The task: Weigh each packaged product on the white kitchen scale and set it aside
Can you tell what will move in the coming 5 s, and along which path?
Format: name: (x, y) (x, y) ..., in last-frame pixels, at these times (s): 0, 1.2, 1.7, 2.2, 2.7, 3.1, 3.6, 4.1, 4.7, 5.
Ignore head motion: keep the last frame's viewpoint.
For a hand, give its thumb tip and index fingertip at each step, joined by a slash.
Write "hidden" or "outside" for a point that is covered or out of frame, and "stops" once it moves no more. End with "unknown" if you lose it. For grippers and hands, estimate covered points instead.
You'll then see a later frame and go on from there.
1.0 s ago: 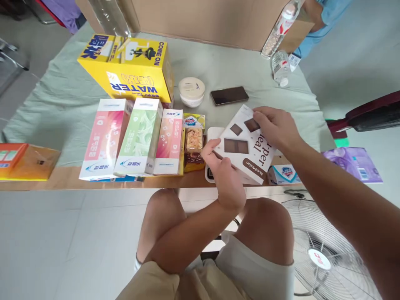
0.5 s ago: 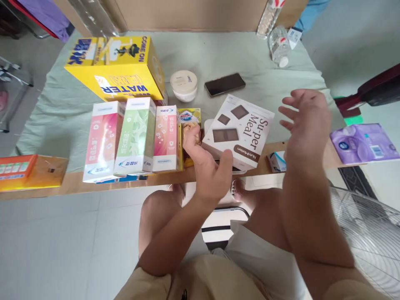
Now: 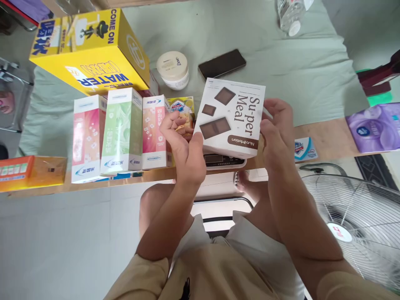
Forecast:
white Super Meal box: (230, 118) (256, 86) (351, 97) (314, 108) (315, 114) (321, 122) (311, 117) (318, 117) (339, 123) (340, 130)
blue and white Safeguard soap box: (304, 149) (304, 149) (303, 145) (281, 139) (277, 139) (277, 139) (273, 135) (278, 130) (284, 130) (291, 136)
left hand: (200, 132)/(179, 114) (263, 120)/(261, 104) (306, 160)/(301, 134) (284, 151)/(285, 136) (281, 151)/(283, 136) (281, 151)/(284, 137) (282, 147)/(285, 133) (290, 142)/(292, 129) (301, 143)/(306, 122) (264, 157)/(271, 145)

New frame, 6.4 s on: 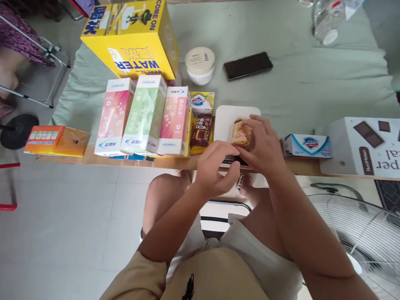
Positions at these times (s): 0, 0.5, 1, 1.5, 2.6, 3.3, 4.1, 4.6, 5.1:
clear-wrapped golden snack: (242, 133) (245, 129) (253, 128) (287, 130) (273, 142) stops
brown cocoa snack packet: (202, 131) (202, 131) (202, 131) (202, 131) (202, 125) (205, 127) (238, 125) (236, 127) (243, 122)
left hand: (237, 162)/(241, 161) (241, 137)/(239, 130) (253, 146)/(252, 133) (271, 157)/(273, 142) (221, 156)/(212, 135) (215, 170)/(210, 147) (235, 141)/(232, 128) (232, 144)/(233, 137) (244, 147)/(246, 135)
right hand: (231, 145)/(240, 123) (256, 141)/(256, 127) (256, 140)/(251, 123) (282, 146)/(283, 128) (210, 142)/(205, 132) (212, 133)/(202, 136) (249, 136)/(244, 129) (247, 137)/(244, 130) (245, 139)/(239, 128)

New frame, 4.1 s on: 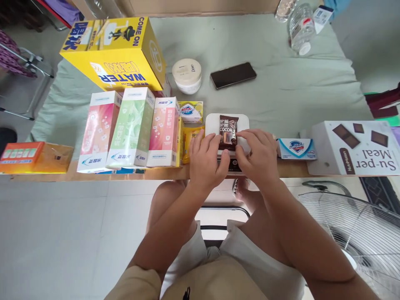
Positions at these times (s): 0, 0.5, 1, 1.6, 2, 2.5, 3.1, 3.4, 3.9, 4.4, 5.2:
brown cocoa snack packet: (228, 133) (227, 136) (233, 130) (274, 139) (269, 141) stops
yellow soap packet: (191, 142) (191, 142) (191, 142) (191, 142) (191, 142) (197, 144) (198, 170) (191, 185) (232, 134) (222, 137) (211, 137)
left hand: (226, 150)/(223, 137) (223, 153)/(224, 145) (235, 156)/(237, 144) (259, 161)/(259, 145) (236, 160)/(234, 145) (210, 175)/(207, 151) (193, 184)/(204, 173) (189, 198)/(202, 193) (231, 159)/(241, 140) (214, 155)/(208, 131) (215, 153)/(211, 140)
right hand: (240, 144)/(235, 137) (238, 145)/(234, 138) (236, 148)/(230, 137) (269, 156)/(272, 140) (257, 155)/(265, 139) (210, 152)/(206, 141) (210, 161)/(204, 153) (218, 164)/(213, 156) (239, 141)/(234, 128) (227, 155)/(231, 140) (225, 155)/(223, 140)

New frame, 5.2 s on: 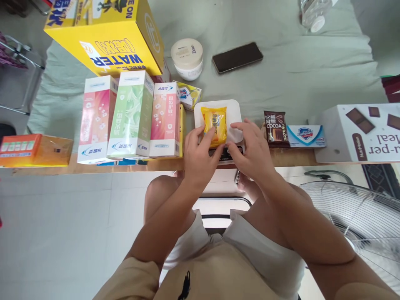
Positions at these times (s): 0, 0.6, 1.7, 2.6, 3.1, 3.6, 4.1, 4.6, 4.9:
yellow soap packet: (214, 125) (271, 114) (256, 128) stops
pink toothpaste box: (165, 119) (165, 119) (165, 119) (165, 119) (172, 121) (202, 114) (231, 126) (228, 119) (239, 103)
left hand: (219, 142)/(214, 128) (231, 146)/(232, 132) (221, 144)/(225, 131) (186, 173)/(194, 163) (185, 177)/(183, 157) (217, 193)/(204, 151) (232, 169)/(220, 131) (228, 158)/(223, 130) (248, 166)/(236, 130)
right hand: (229, 143)/(227, 128) (267, 125)/(266, 110) (273, 130)/(264, 119) (184, 159)/(173, 142) (179, 157)/(177, 148) (204, 160)/(195, 136) (249, 148)/(247, 121) (232, 147)/(224, 131) (232, 157)/(227, 130)

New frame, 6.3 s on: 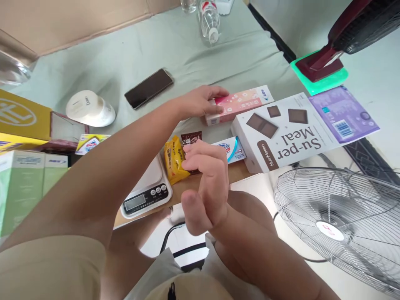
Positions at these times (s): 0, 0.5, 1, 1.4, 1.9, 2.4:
pink toothpaste box: (239, 104) (281, 95) (291, 91) (289, 91) (289, 91) hidden
left hand: (221, 114)/(230, 100) (264, 103)/(273, 93) (283, 97)/(286, 91) (228, 93)/(230, 97) outside/(22, 280) outside
right hand: (188, 194)/(179, 173) (251, 190)/(239, 174) (220, 169)/(243, 159) (205, 168)/(202, 159) (79, 240)/(49, 247) (47, 251)/outside

